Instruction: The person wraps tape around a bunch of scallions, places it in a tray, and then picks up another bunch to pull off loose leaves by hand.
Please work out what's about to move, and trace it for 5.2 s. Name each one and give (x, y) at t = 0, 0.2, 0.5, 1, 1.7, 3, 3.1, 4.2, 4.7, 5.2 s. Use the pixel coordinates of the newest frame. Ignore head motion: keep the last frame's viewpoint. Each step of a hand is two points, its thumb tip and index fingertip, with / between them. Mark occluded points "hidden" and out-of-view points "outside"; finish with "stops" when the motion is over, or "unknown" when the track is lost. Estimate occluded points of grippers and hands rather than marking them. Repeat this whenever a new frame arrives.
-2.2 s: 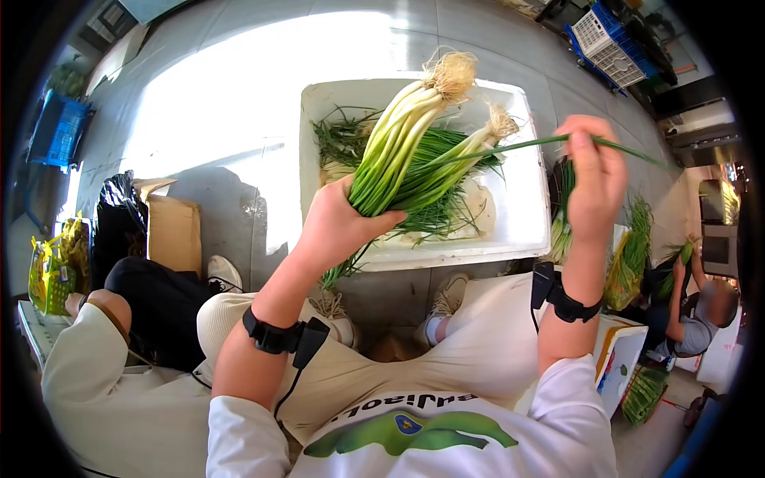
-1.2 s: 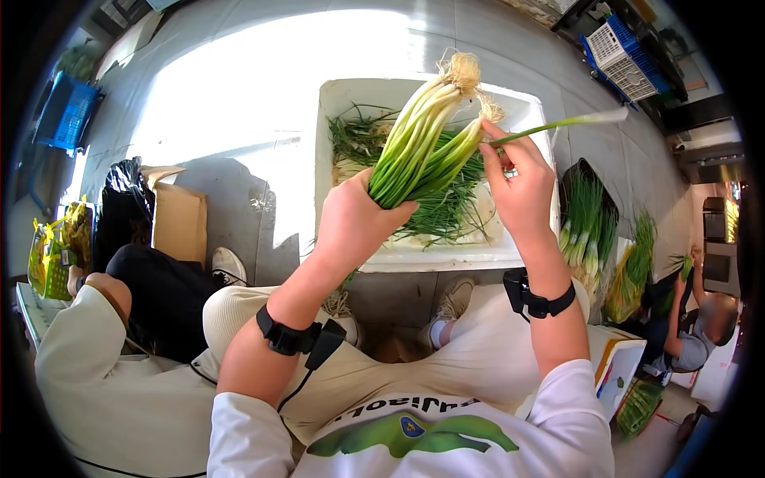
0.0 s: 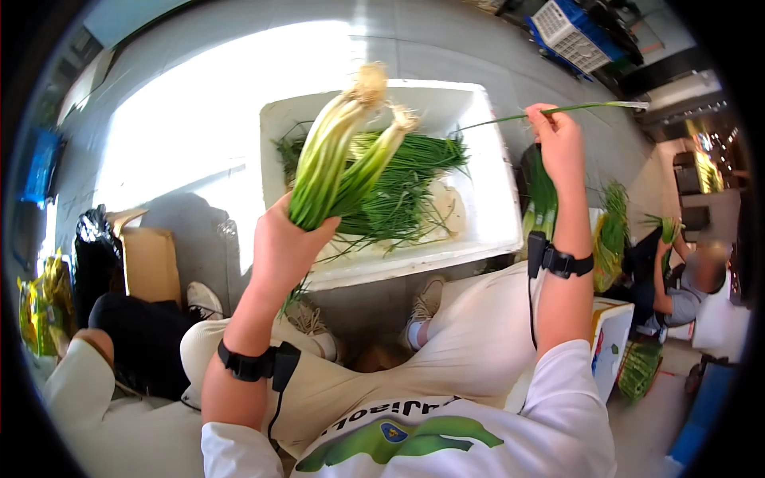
bunch of scallions with roots: (332, 179) (336, 182) (335, 185) (334, 184) (300, 191) (312, 171) (311, 170) (331, 176) (333, 182) (340, 183)
single long scallion: (556, 110) (575, 123) (548, 152) hidden hidden hidden hidden hidden hidden hidden
left hand: (333, 215)/(319, 203) (342, 214)/(327, 202) (342, 215)/(328, 205) (344, 212)/(329, 200) (333, 226)/(310, 222) (346, 209)/(319, 216) (345, 207)/(318, 217) (353, 218)/(343, 203) (350, 220)/(339, 206) (360, 220)/(337, 221)
right hand: (532, 106)/(532, 108) (567, 120)/(573, 130) (535, 162)/(548, 169) (532, 149)/(532, 138) (358, 174)/(337, 136) (361, 158)/(371, 150) (369, 157)/(386, 144) (381, 154)/(409, 145) (400, 151)/(415, 156) (416, 146)/(433, 157)

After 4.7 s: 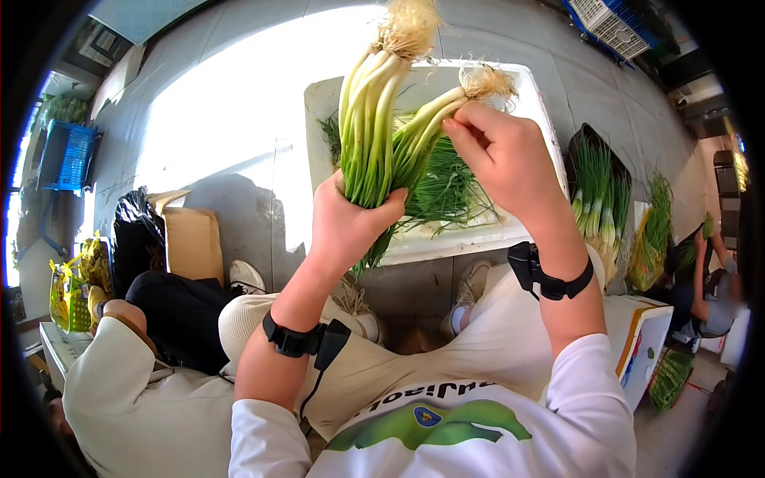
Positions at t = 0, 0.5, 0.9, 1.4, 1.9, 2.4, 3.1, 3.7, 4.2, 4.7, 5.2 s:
bunch of scallions with roots: (382, 153) (389, 154) (399, 154) (392, 148) (406, 141) (408, 137) (399, 140) (435, 129) (448, 131) (441, 134) (413, 142)
left hand: (400, 193)/(388, 179) (410, 193)/(387, 193) (439, 214)/(409, 177) (417, 187)/(402, 173) (431, 184)/(402, 165) (427, 174)/(409, 160) (436, 179)/(406, 175) (461, 179)/(438, 152) (458, 174)/(449, 160) (460, 181)/(445, 157) (437, 170)/(425, 156)
right hand: (451, 122)/(466, 128) (466, 118)/(484, 129) (466, 116)/(485, 132) (462, 105)/(469, 107) (460, 114)/(458, 113) (475, 110)/(460, 112) (524, 96)/(508, 92) (529, 92)/(511, 92) (541, 104)/(527, 107) (537, 103)/(522, 103) (493, 78)/(483, 96)

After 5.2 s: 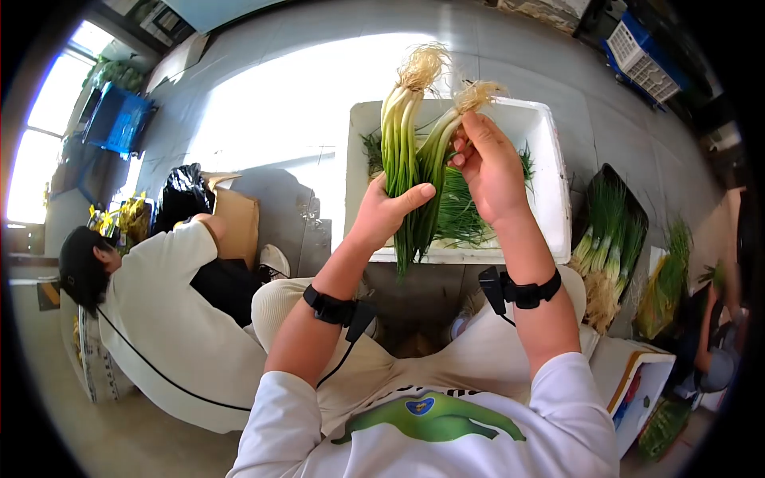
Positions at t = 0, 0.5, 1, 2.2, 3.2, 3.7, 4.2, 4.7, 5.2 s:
bunch of scallions with roots: (414, 158) (372, 163) (437, 169) (400, 183) (388, 174) (380, 169) (384, 167) (329, 161) (299, 167)
left hand: (430, 180)/(427, 170) (402, 181)/(400, 167) (456, 200)/(447, 189) (429, 199)/(427, 192) (425, 201)/(407, 183) (413, 189)/(399, 187) (412, 195)/(400, 185) (364, 162)/(358, 166) (321, 150)/(313, 151)
right hand: (470, 115)/(462, 128) (425, 114)/(422, 128) (495, 140)/(489, 153) (463, 149)/(451, 158) (436, 176)/(429, 183) (423, 179)/(423, 182) (431, 181)/(427, 181) (517, 130)/(504, 138) (681, 138)/(672, 140)

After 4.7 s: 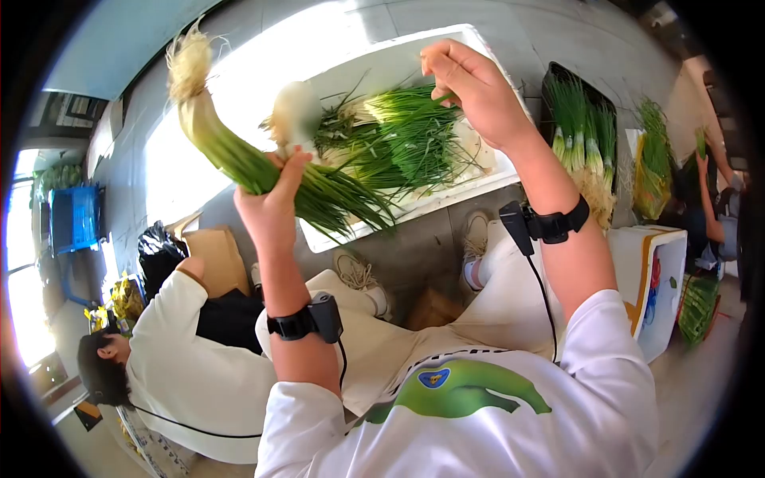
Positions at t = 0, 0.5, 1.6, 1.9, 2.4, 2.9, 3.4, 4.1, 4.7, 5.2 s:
bunch of scallions with roots: (257, 167) (234, 187) (259, 180) (255, 181) (272, 165) (259, 152) (286, 139) (351, 153) (354, 163) (363, 153)
single thin scallion: hidden (543, 14) (560, 99) hidden hidden hidden hidden hidden hidden hidden
left hand: (292, 153)/(287, 159) (248, 160)/(241, 164) (288, 162)/(277, 168) (291, 163)/(279, 170) (315, 152)/(300, 165) (307, 141)/(288, 141) (312, 138)/(305, 124) (362, 196)/(357, 185) (376, 205)/(371, 185) (395, 191)/(337, 126)
right hand: (433, 54)/(425, 68) (620, 14)/(612, 18) (553, 93)/(560, 88) (551, 91)/(564, 83) (484, 62)/(476, 47) (370, 84)/(359, 86) (342, 155)/(342, 131) (367, 165)/(356, 159) (361, 178)/(360, 174) (364, 140)/(357, 106)

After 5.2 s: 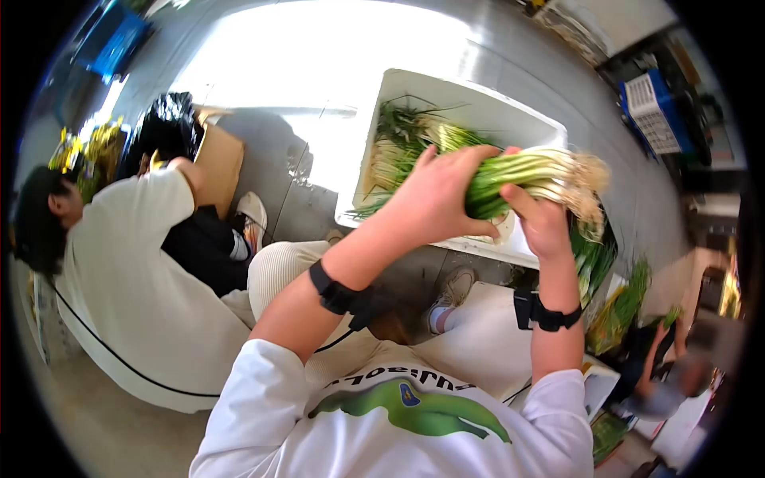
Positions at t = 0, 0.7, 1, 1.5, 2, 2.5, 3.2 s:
bunch of scallions with roots: (493, 185) (474, 153) (427, 120) (404, 107) (397, 106) (389, 101) (385, 101)
left hand: (496, 229)/(487, 150) (471, 185)/(458, 149) (437, 130)/(421, 116) (419, 114)/(403, 104) (408, 115)/(393, 103) (405, 114)/(398, 104) (401, 112)/(390, 102)
right hand: (507, 180)/(508, 148) (502, 118)/(483, 109) (466, 123)/(465, 116) (457, 133)/(453, 121) (448, 138)/(452, 127) (424, 140)/(422, 133) (383, 175)/(381, 165)

